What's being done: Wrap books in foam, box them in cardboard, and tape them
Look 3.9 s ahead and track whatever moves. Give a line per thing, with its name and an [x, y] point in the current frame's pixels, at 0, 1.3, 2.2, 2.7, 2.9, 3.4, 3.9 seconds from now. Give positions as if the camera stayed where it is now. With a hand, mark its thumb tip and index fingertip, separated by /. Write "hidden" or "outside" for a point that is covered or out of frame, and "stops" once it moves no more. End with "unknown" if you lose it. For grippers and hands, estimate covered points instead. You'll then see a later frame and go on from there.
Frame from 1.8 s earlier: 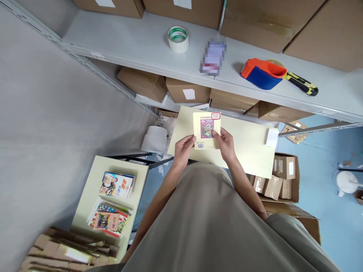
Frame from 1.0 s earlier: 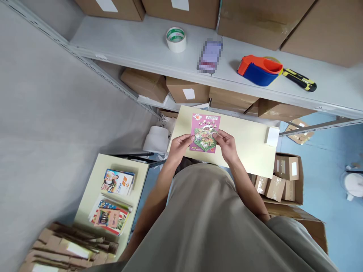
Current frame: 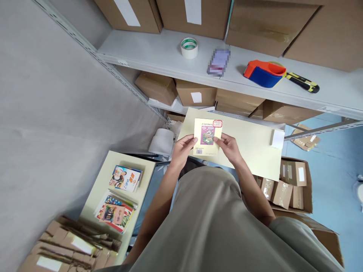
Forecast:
small pink book with a pale yellow back: [208, 138] [199, 137] [200, 142] [195, 137] [206, 136] [197, 137] [183, 141]
left hand: [198, 136]/[200, 135] [187, 138]/[188, 140] [189, 140]/[189, 144] [190, 142]/[191, 133] [209, 146]/[213, 137] [191, 139]/[188, 134] [188, 136]/[190, 133]
right hand: [214, 137]/[210, 135] [211, 136]/[206, 136] [208, 143]/[211, 148] [201, 140]/[199, 134] unknown

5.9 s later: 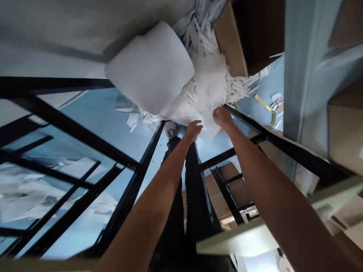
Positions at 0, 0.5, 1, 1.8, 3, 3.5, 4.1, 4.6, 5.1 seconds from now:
small pink book with a pale yellow back: hidden hidden [299, 213] [299, 213] [299, 213] [299, 213] [299, 213] [289, 202] outside
white foam sheet: [209, 94] [209, 94] [205, 112] hidden [276, 246] [261, 227] [260, 232] [257, 227] [262, 224]

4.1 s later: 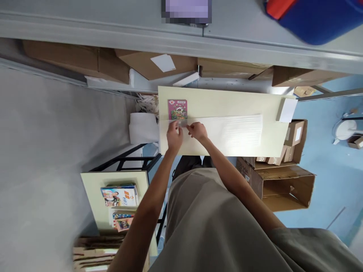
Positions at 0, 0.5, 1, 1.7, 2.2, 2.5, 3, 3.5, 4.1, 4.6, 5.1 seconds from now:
small pink book with a pale yellow back: [178, 113] [178, 112] [209, 107] [240, 128] [241, 128] [236, 128] [236, 128] [237, 128] [237, 129] [236, 131] [224, 131]
white foam sheet: [210, 134] [209, 134] [212, 130] [216, 131] [220, 132] [211, 133] [205, 132] [205, 132] [203, 134] [203, 134] [199, 132]
left hand: [180, 127]/[180, 120] [174, 116]/[171, 115] [204, 109]/[199, 110] [235, 128]/[233, 131] [236, 129]/[234, 131] [231, 128]/[230, 129] [233, 134]/[229, 128] [240, 134]/[238, 132] [241, 136]/[237, 131] [237, 145]/[235, 140] [224, 140]/[225, 144]
right hand: [188, 126]/[190, 133] [186, 125]/[187, 131] [226, 125]/[226, 128] [257, 127]/[257, 127] [256, 127]/[256, 129] [242, 128]/[242, 130] [245, 126]/[240, 124] [239, 121]/[241, 124] [243, 133]/[235, 125] [231, 126]/[231, 120] [221, 122]/[222, 118]

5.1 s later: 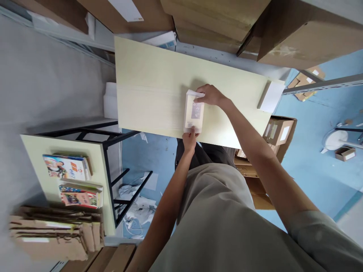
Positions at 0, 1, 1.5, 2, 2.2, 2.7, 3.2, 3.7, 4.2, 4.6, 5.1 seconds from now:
yellow and black utility knife: hidden hidden outside [242, 103] [207, 118] [184, 104] [181, 102] [180, 104] [180, 109] [180, 117] [184, 133]
left hand: [194, 124]/[196, 130] [313, 18]/[310, 17] unknown
right hand: [191, 100]/[196, 97] [339, 16]/outside outside [239, 108]/[242, 99] [205, 118]/[208, 111] [182, 109]/[186, 101] [181, 107]/[184, 99] [182, 110]/[184, 101] [182, 115]/[183, 106] [183, 123]/[183, 115] [187, 139]/[185, 130]

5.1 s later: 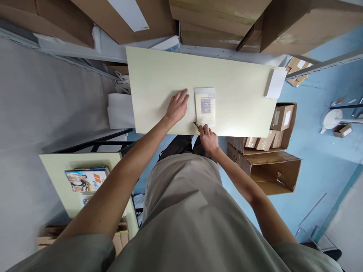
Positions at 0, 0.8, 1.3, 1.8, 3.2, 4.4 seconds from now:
small pink book with a pale yellow back: [205, 108] [205, 108] [205, 108] [205, 108] [216, 66] [225, 62]
white foam sheet: [181, 111] [181, 111] [181, 111] [181, 111] [210, 58] [231, 56]
yellow and black utility knife: [199, 128] [317, 54] outside outside stops
left hand: [189, 105]/[192, 95] [243, 81]/[254, 61] outside [200, 123]/[197, 118] [177, 63]/[190, 71] [208, 55]/[192, 40]
right hand: [203, 133]/[200, 126] [304, 66]/[313, 42] outside [245, 90]/[240, 84] [234, 67]/[219, 62] [271, 32]/[238, 61]

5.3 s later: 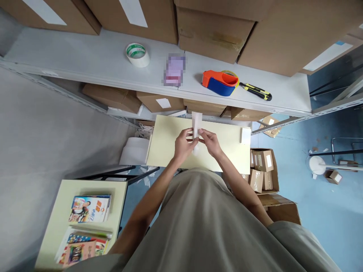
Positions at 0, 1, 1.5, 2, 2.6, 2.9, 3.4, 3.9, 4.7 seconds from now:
small pink book with a pale yellow back: [196, 132] [165, 132] stops
white foam sheet: [196, 131] [165, 132] stops
flattened cardboard box: outside outside outside outside outside outside outside outside [172, 172]
left hand: [197, 138]/[194, 130] [159, 136]/[160, 134] [152, 142]/[155, 135] [141, 196]/[138, 187] outside outside outside outside [139, 195]/[139, 189]

